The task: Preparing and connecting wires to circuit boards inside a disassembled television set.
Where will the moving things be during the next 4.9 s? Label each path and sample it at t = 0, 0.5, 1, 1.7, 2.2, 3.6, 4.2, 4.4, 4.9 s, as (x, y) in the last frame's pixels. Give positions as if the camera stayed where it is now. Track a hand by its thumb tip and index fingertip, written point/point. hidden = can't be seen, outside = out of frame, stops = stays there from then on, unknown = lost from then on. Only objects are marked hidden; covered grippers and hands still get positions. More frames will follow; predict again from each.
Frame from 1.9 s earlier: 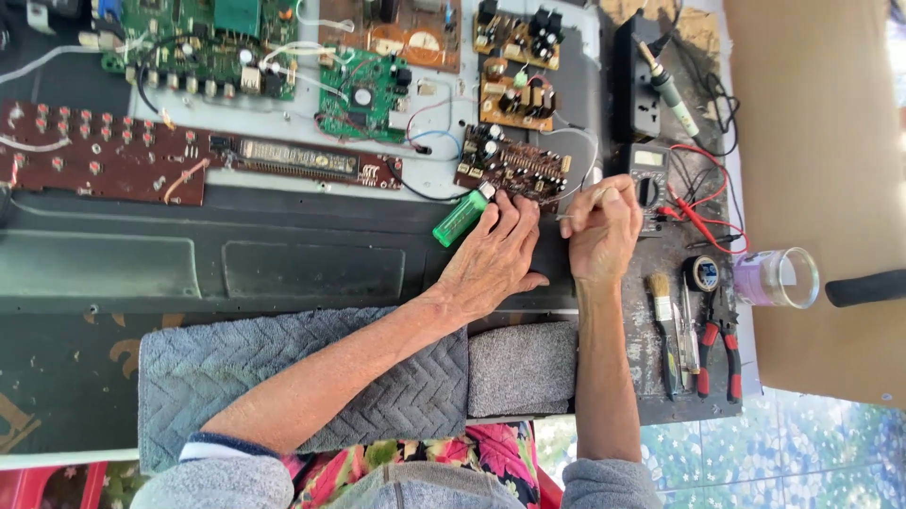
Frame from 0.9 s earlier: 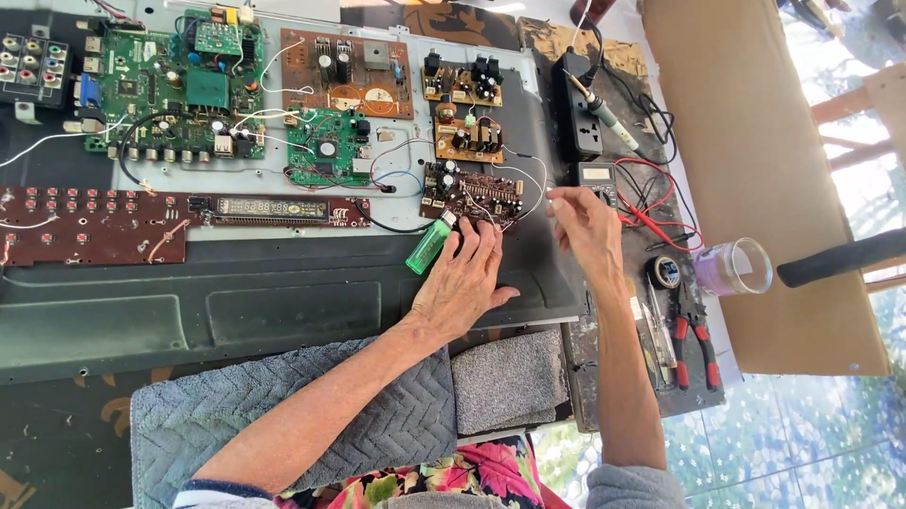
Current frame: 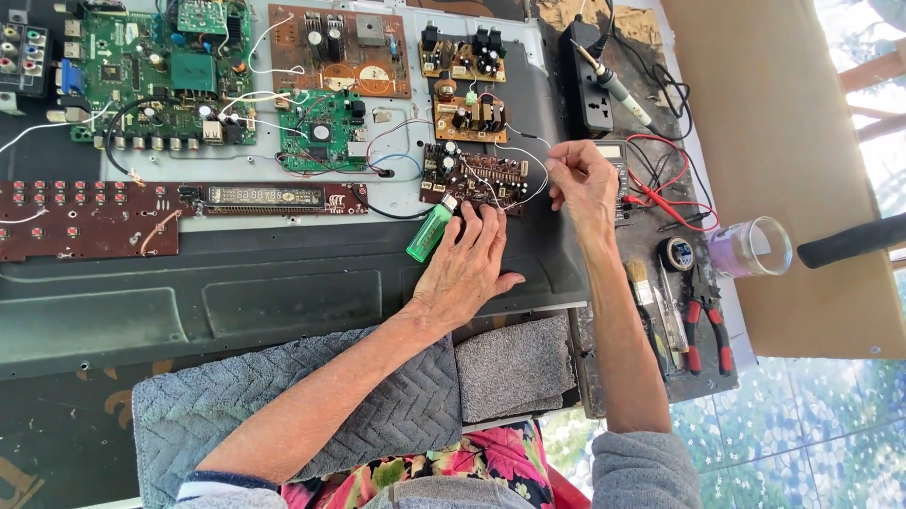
green lighter: (430, 229) (430, 229) (430, 229) (430, 229) (430, 229) (430, 229) (424, 231) (425, 232) (532, 231)
thin white wire: (538, 189) (534, 197) (555, 175) (558, 151) (578, 178) stops
left hand: (523, 277)/(497, 213) (523, 277)/(497, 213) (523, 277)/(499, 214) (523, 276)/(498, 214) (519, 270)/(505, 220) (521, 274)/(513, 247) (501, 275)/(502, 250) (501, 282)/(508, 254) (521, 274)/(514, 239)
right hand: (547, 161)/(551, 156) (545, 177)/(546, 186) (573, 163)/(565, 172) (571, 156)/(572, 151) (550, 212)/(548, 208) (478, 209)/(473, 203) (430, 237)/(421, 223) (431, 241)/(423, 224) (519, 245)/(530, 218)

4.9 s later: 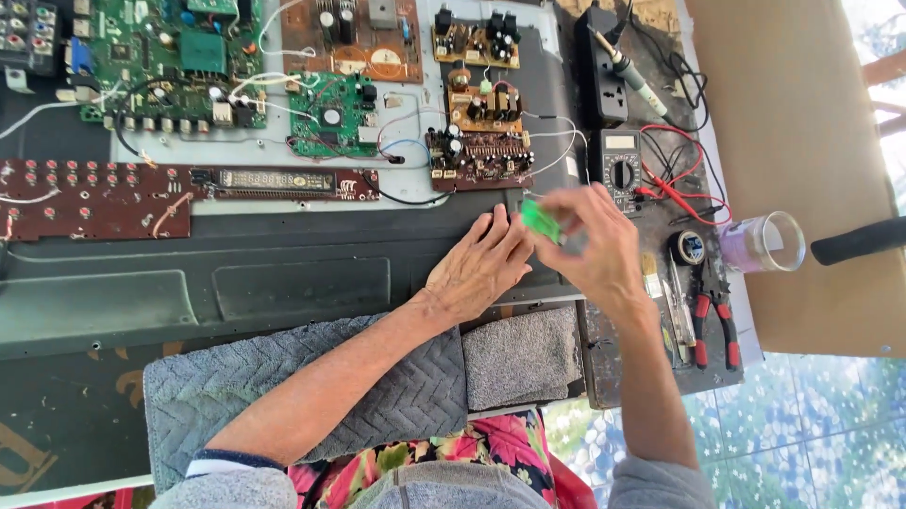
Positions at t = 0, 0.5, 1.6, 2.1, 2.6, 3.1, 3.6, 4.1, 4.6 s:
green lighter: (542, 222) (620, 296) hidden hidden (638, 279) stops
thin white wire: (586, 167) (586, 167) (595, 175) (550, 119) (493, 68) (515, 76) (533, 91) (579, 98) (590, 79)
left hand: (529, 265)/(523, 229) (527, 264)/(524, 230) (525, 265)/(525, 231) (523, 266)/(522, 231) (490, 244)/(513, 233) (489, 141)/(481, 102) (512, 77)/(528, 82) (536, 118)/(544, 118) (544, 117)/(544, 105)
right hand: (528, 236)/(540, 209) (609, 302)/(619, 286) (593, 178)/(595, 164) (563, 99)/(558, 80) (527, 56)/(521, 22) (531, 61)/(520, 24) (512, 92)/(492, 84) (535, 114)/(544, 84) (531, 103)/(544, 93)

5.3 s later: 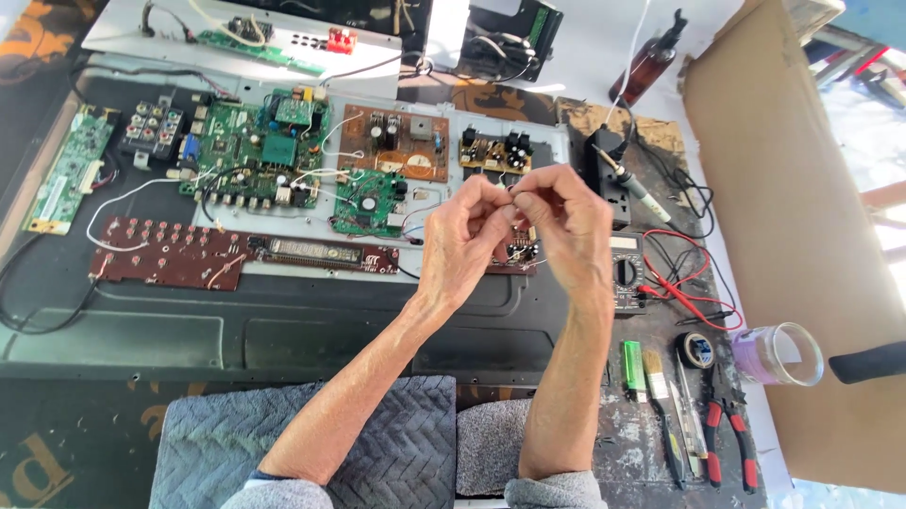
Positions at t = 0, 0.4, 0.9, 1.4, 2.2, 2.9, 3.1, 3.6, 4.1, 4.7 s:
right hand: (518, 191)/(516, 192) (521, 191)/(513, 199) (518, 190)/(511, 191) (513, 185)/(507, 187) (520, 191)/(517, 195) (522, 187)/(518, 193) (524, 187)/(520, 193) (522, 183)/(519, 190) (521, 177)/(513, 183) (536, 196)/(537, 198)

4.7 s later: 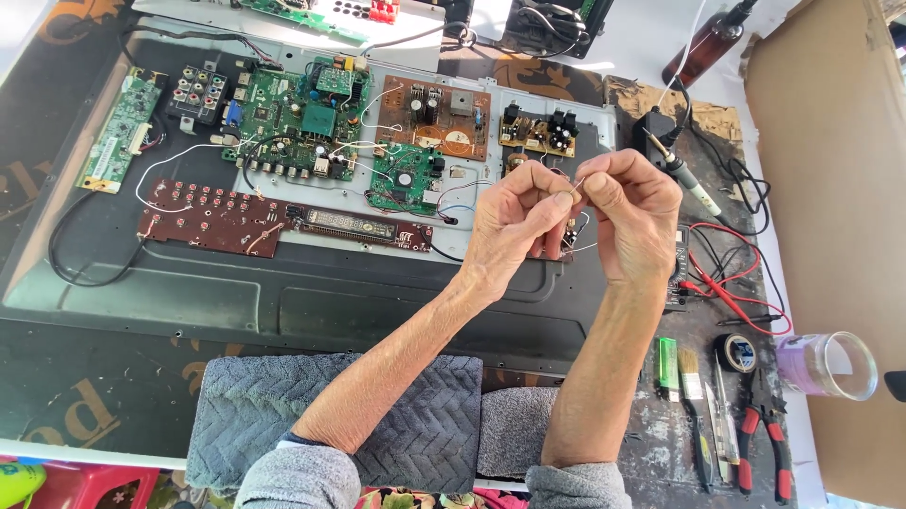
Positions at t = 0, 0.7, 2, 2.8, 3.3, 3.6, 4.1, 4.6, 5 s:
thin white wire: (576, 187) (573, 185) (574, 179) (571, 179) (565, 176) (565, 176) (561, 176) stops
left hand: (569, 200)/(574, 199) (564, 195)/(566, 194) (565, 192)/(570, 191) (563, 190)/(566, 189) (557, 185)/(560, 183) (557, 188)/(558, 187) (552, 184)/(556, 185) stops
right hand: (587, 176)/(586, 178) (582, 176)/(579, 178) (588, 163)/(576, 168) (588, 157)/(574, 165) (579, 159)/(568, 165) (581, 158)/(570, 163) (576, 159)/(567, 163) (570, 158)/(561, 164) (568, 156)/(560, 164)

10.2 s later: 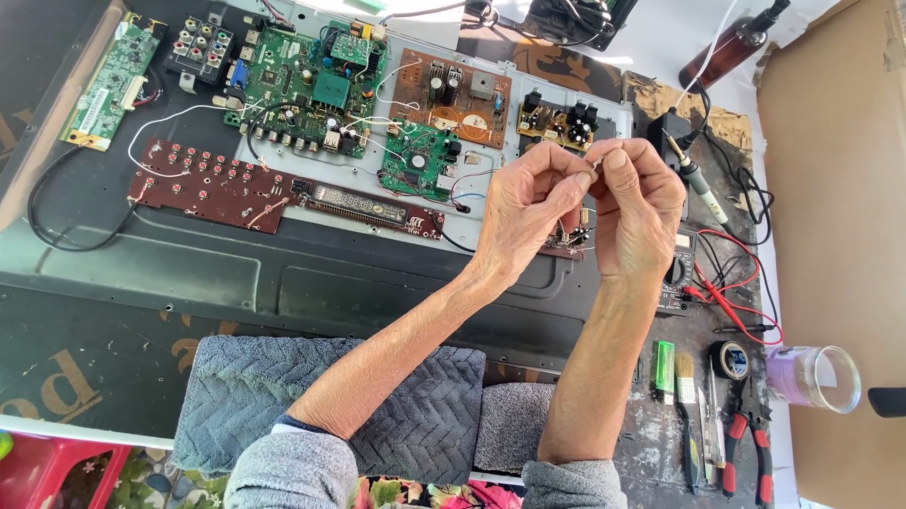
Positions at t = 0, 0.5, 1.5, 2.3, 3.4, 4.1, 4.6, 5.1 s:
right hand: (610, 151)/(590, 155) (604, 150)/(587, 157) (597, 149)/(586, 153) (590, 159)/(584, 151) (592, 160)/(590, 153) (598, 150)/(589, 156) (599, 149)/(587, 165) (626, 141)/(603, 159)

